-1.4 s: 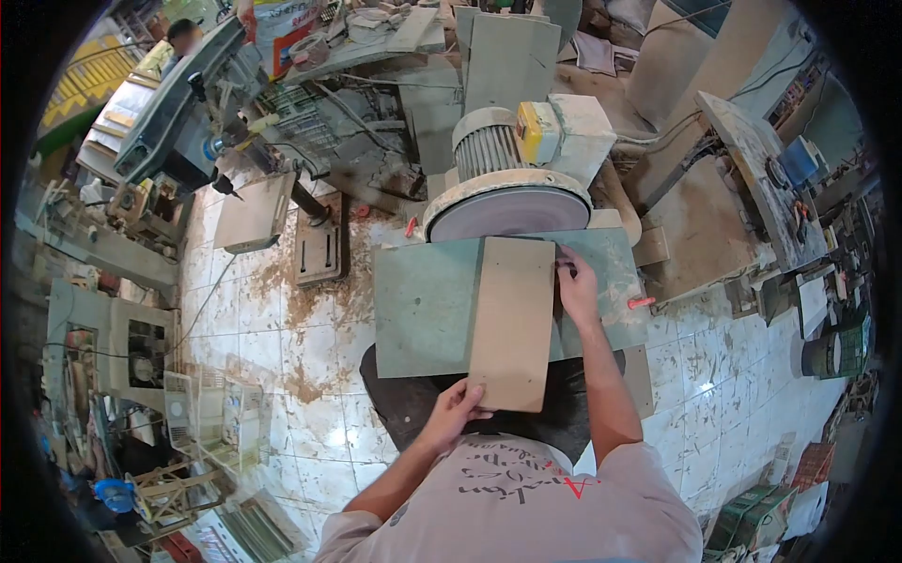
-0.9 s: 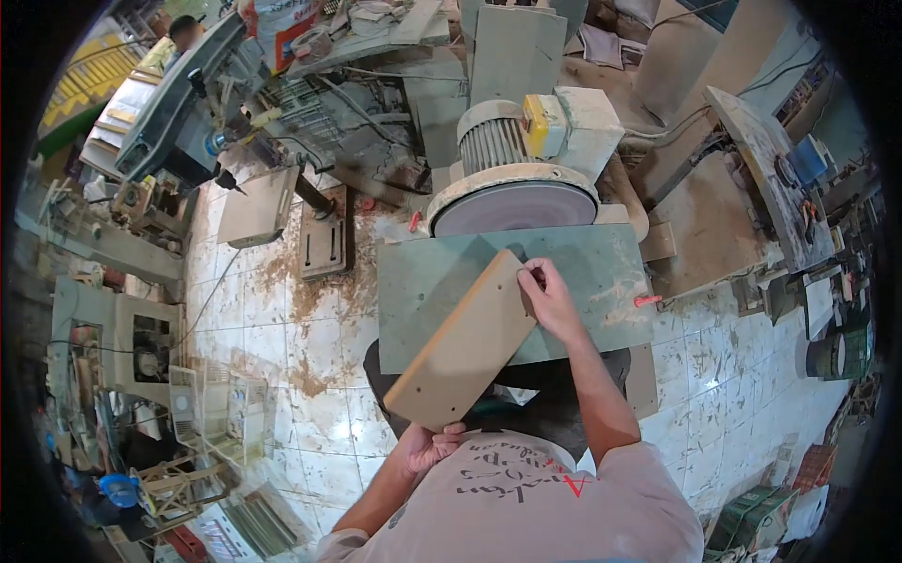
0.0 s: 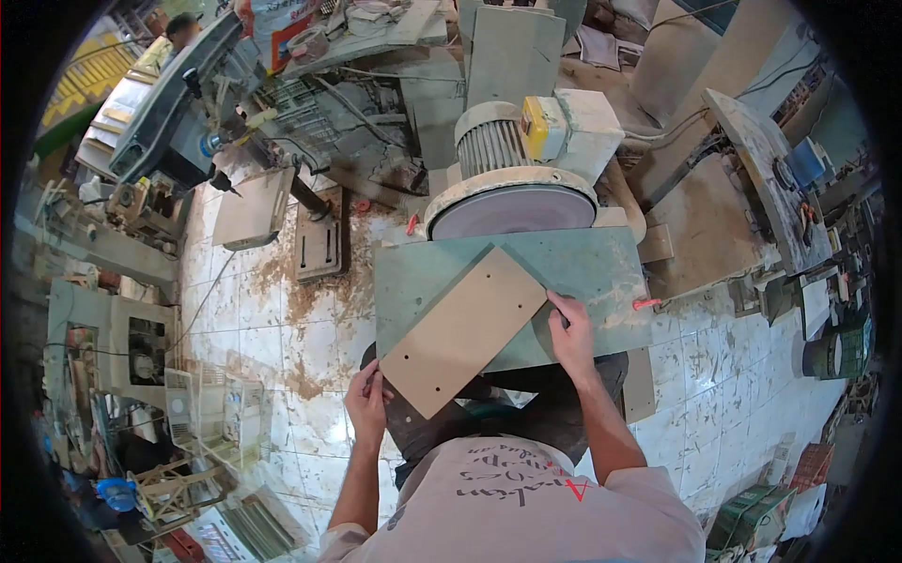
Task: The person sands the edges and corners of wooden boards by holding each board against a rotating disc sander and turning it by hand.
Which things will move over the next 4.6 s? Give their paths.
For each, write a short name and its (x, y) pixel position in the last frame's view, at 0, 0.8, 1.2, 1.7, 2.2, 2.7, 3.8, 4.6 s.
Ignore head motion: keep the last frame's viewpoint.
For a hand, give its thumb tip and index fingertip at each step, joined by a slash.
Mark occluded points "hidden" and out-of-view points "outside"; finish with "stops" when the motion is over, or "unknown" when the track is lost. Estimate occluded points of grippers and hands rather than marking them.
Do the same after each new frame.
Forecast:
tan rectangular wooden board with four holes: (462, 332) (464, 317) (523, 317) (471, 318) (435, 286) (493, 321) (619, 383) (642, 377)
left hand: (379, 374)/(378, 362) (384, 363)/(382, 353) (485, 405)/(481, 394) (390, 367)/(390, 358) (342, 287)/(345, 275) (429, 394)/(427, 388) (580, 369)/(583, 343) (433, 336)/(445, 321)
right hand: (554, 314)/(551, 294) (552, 304)/(548, 277) (562, 261)/(560, 238) (560, 294)/(554, 274) (536, 313)/(526, 296) (562, 275)/(556, 259) (698, 384)/(682, 380) (670, 407)/(657, 408)

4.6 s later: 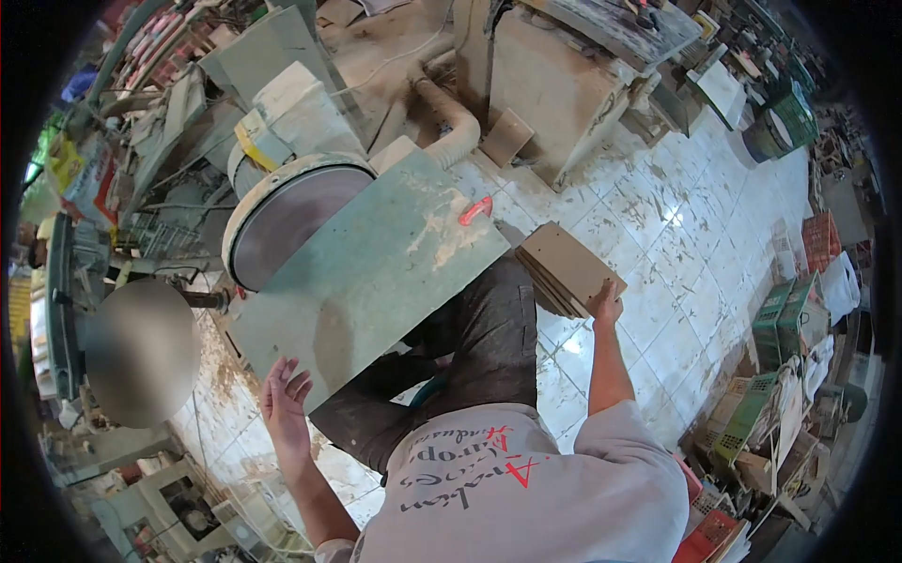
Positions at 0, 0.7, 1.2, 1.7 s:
left hand: (272, 380)/(283, 358) (242, 391)/(248, 382) (298, 467)/(302, 465) (310, 484)/(312, 482)
right hand: (615, 279)/(604, 287) (565, 282)/(575, 278) (577, 309)/(564, 321) (599, 293)/(592, 296)

